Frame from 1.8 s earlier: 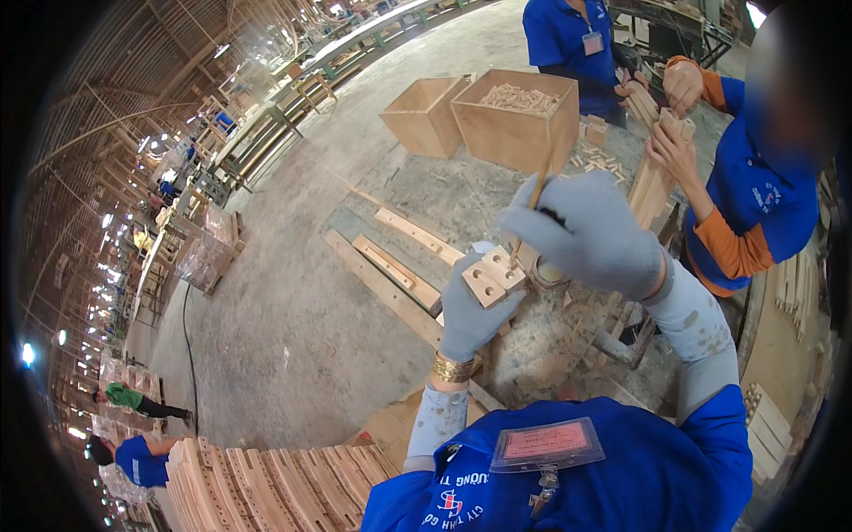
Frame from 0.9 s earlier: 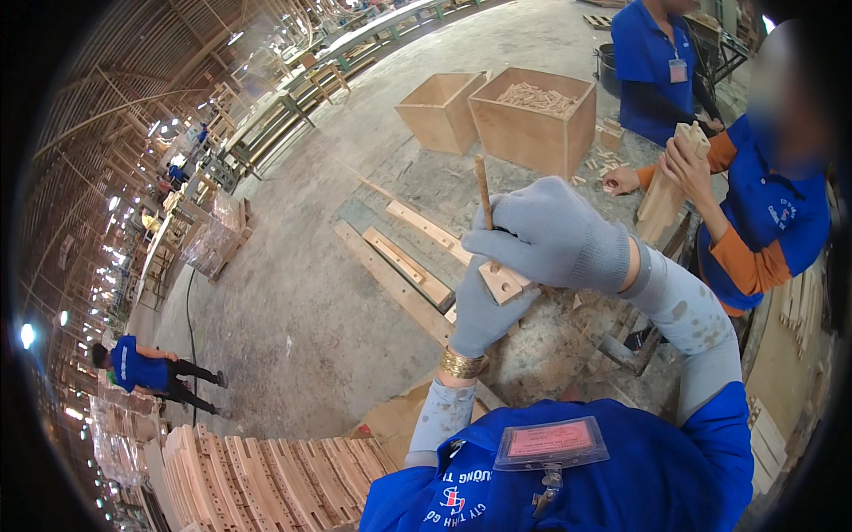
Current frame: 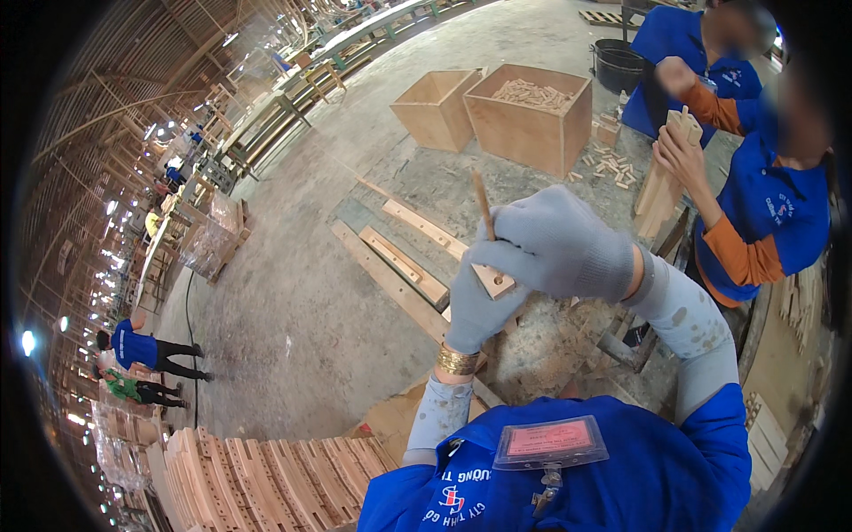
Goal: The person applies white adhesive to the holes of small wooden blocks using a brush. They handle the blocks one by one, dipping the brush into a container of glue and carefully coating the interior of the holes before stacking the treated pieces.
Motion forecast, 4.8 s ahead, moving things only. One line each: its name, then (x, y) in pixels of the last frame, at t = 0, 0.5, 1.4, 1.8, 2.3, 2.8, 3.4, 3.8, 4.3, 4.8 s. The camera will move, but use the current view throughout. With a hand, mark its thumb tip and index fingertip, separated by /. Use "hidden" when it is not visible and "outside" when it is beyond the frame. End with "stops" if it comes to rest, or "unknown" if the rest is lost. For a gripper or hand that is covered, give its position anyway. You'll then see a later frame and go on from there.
thin wooden glue brush: (489, 223) (571, 170) (575, 255) (602, 193) (517, 221) (554, 195) (531, 268) (527, 243) (585, 227) (575, 256)
pair of drilled wooden blocks: (495, 279) (494, 267) (496, 274) (498, 270) (501, 274) (508, 262) (468, 251) (412, 159) (430, 294) (437, 292)
left hand: (532, 283)/(504, 248) (521, 283)/(487, 248) (525, 288)/(489, 253) (527, 285)/(491, 249) (531, 281)/(499, 244) (531, 280)/(499, 245) (492, 245)/(441, 214) (363, 285)/(359, 188) (399, 304)/(426, 268) (423, 287)/(414, 267)
right hand: (489, 264)/(499, 248) (543, 194)/(551, 197) (563, 260)/(568, 263) (603, 180)/(595, 199) (500, 261)/(496, 252) (529, 218)/(518, 205) (490, 319)/(524, 253) (469, 314)/(508, 179) (570, 229)/(572, 240) (568, 254)/(573, 261)

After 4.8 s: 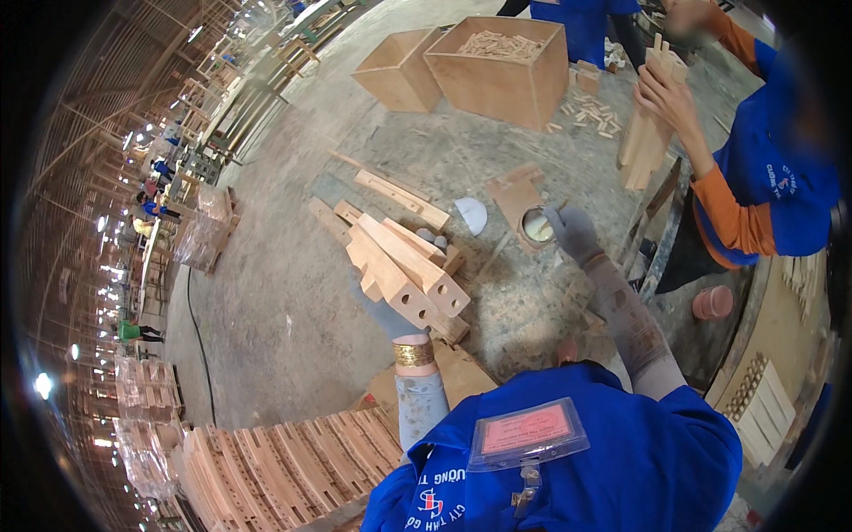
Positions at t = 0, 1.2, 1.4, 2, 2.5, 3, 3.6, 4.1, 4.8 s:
thin wooden glue brush: (555, 214) (586, 205) (556, 219) (570, 189) (548, 226) (576, 200) (503, 205) (515, 201) (553, 206)
pair of drilled wooden blocks: (399, 269) (433, 240) (431, 239) (422, 240) (422, 238) (416, 234) (420, 240) (417, 238) (410, 246)
left hand: (382, 266)/(375, 244) (377, 244)/(405, 218) (373, 243)/(403, 217) (379, 241)/(390, 220) (361, 242)/(390, 216) (350, 243)/(386, 214) (361, 241)/(394, 213) (360, 239)/(387, 212) (373, 249)/(383, 226)
right hand: (547, 213)/(554, 220) (553, 211)/(553, 209) (512, 233)/(515, 225) (537, 195)/(532, 196) (507, 240)/(506, 234) (542, 208)/(533, 208) (460, 226)/(455, 218) (469, 225)/(459, 214) (548, 208)/(556, 210)

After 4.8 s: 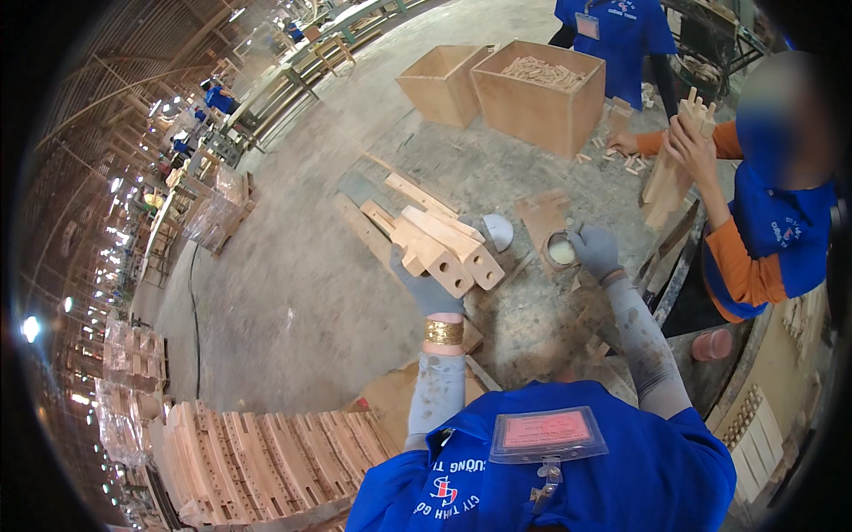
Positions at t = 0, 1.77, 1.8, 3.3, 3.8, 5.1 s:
thin wooden glue brush: (576, 233) (587, 235) (587, 236) (582, 245) (600, 211) (609, 231)
pair of drilled wooden blocks: (445, 250) (456, 248) (455, 248) (455, 246) (464, 251) (488, 223)
left hand: (409, 248)/(420, 228) (416, 240)/(446, 221) (417, 240)/(446, 221) (419, 240)/(436, 220) (420, 237)/(452, 219) (436, 221)/(462, 208)
right hand: (572, 233)/(579, 236) (559, 241)/(556, 241) (556, 243)/(554, 243) (572, 250)/(572, 247) (573, 216)/(565, 215) (580, 232)/(580, 234)

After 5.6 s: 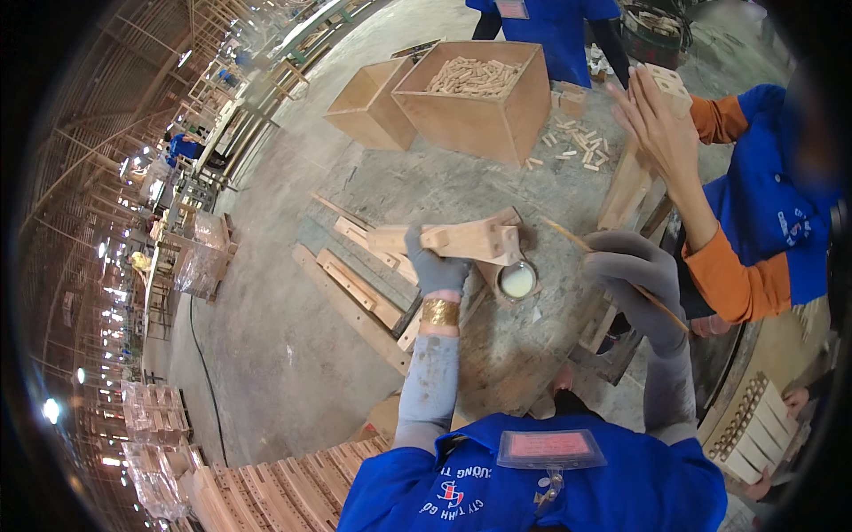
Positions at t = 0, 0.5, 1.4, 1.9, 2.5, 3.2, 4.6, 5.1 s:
thin wooden glue brush: (615, 270) (657, 280) (424, 265) (400, 199) (361, 186) (386, 269) (535, 274) (540, 294)
pair of drilled wooden blocks: (447, 241) (510, 180) (455, 197) (455, 197) hidden hidden hidden hidden
long drilled wooden block: (359, 287) (359, 287) (343, 282) (315, 280) (322, 304) (325, 376) (377, 377) (382, 376)
long drilled wooden block: (375, 249) (375, 249) (376, 248) (357, 228) (347, 233) (398, 335) (414, 338) (414, 339)
left hand: (414, 228)/(435, 219) (526, 174)/(531, 174) (402, 309)/(410, 297) (362, 279)/(346, 257) (290, 278)/(294, 263) (394, 349)/(374, 288) (429, 358)/(393, 320) (430, 358)/(393, 319)
right hand: (601, 274)/(596, 262) (648, 280)/(647, 267) (421, 285)/(416, 259) (388, 217)/(386, 194) (348, 198)/(346, 179) (404, 302)/(380, 278) (524, 268)/(534, 277) (551, 294)/(541, 292)

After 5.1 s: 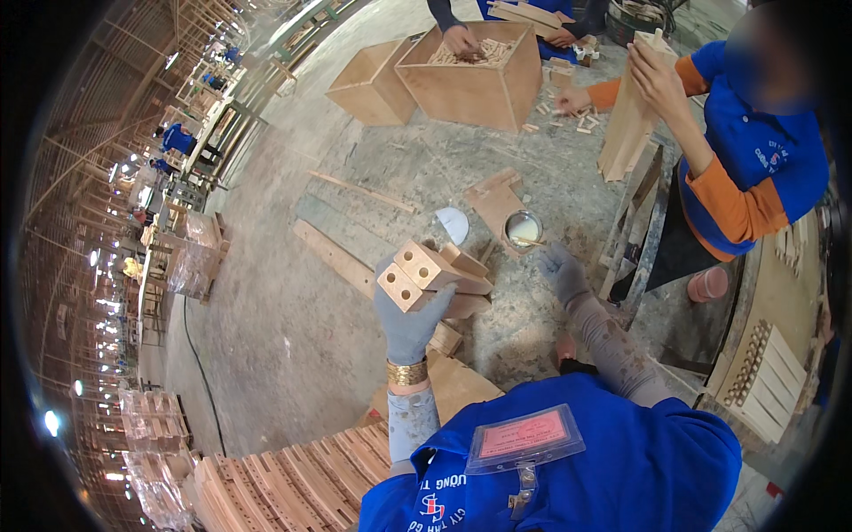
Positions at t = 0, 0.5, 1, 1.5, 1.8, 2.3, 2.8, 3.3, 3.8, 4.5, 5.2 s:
thin wooden glue brush: (546, 246) (544, 225) (431, 203) (368, 209) (384, 209) (416, 145) (406, 157) (396, 155) (369, 196) (419, 196) (397, 202)
long drilled wooden block: (414, 291) (424, 289) (448, 268) (451, 266) (448, 265) (447, 261) stops
long drilled wooden block: (437, 270) (445, 270) (470, 247) (470, 248) (467, 242) stops
left hand: (454, 287)/(414, 252) (469, 292)/(436, 261) (485, 279)/(450, 242) (488, 268)/(453, 243) (485, 268)/(450, 244) (482, 271)/(446, 235) (483, 270)/(447, 234) (481, 263)/(446, 236) (483, 261)/(444, 232) stops
right hand: (557, 244)/(546, 244) (564, 218)/(557, 225) (404, 207)/(437, 196) (362, 252)/(407, 234) (355, 212)/(400, 200) (394, 179)/(442, 172) (392, 195)/(432, 184) (376, 198)/(412, 188) (365, 239)/(407, 221) (409, 237)/(416, 223) (404, 258)/(396, 246)

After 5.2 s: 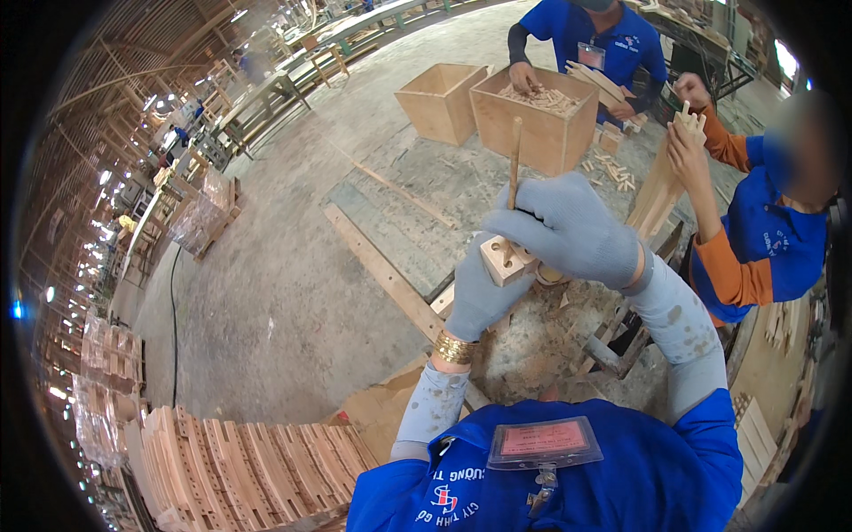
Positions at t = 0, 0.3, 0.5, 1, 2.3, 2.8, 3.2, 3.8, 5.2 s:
thin wooden glue brush: (513, 190) (574, 163) (567, 217) (560, 253) (573, 189) (553, 196) (582, 212) (533, 278) (566, 271)
long drilled wooden block: (502, 261) (491, 261) (490, 270) (484, 277) (493, 268) (494, 267) (470, 264) (488, 286) (410, 302)
long drilled wooden block: (524, 250) (512, 243) (512, 254) (505, 262) (515, 250) (516, 249) (490, 246) (498, 256) (430, 284)
left hand: (535, 271)/(508, 238) (523, 272)/(495, 237) (526, 284)/(498, 243) (521, 290)/(494, 252) (523, 280)/(500, 244) (524, 279)/(499, 243) (508, 275)/(478, 240) (503, 344)/(509, 294) (374, 284)/(399, 252)
right hand: (505, 237)/(499, 226) (555, 167)/(557, 182) (560, 220)/(570, 228) (550, 257)/(555, 263) (544, 216)/(553, 213) (538, 226)/(526, 216) (576, 242)/(578, 219) (501, 317)/(530, 259) (564, 268)/(564, 277)

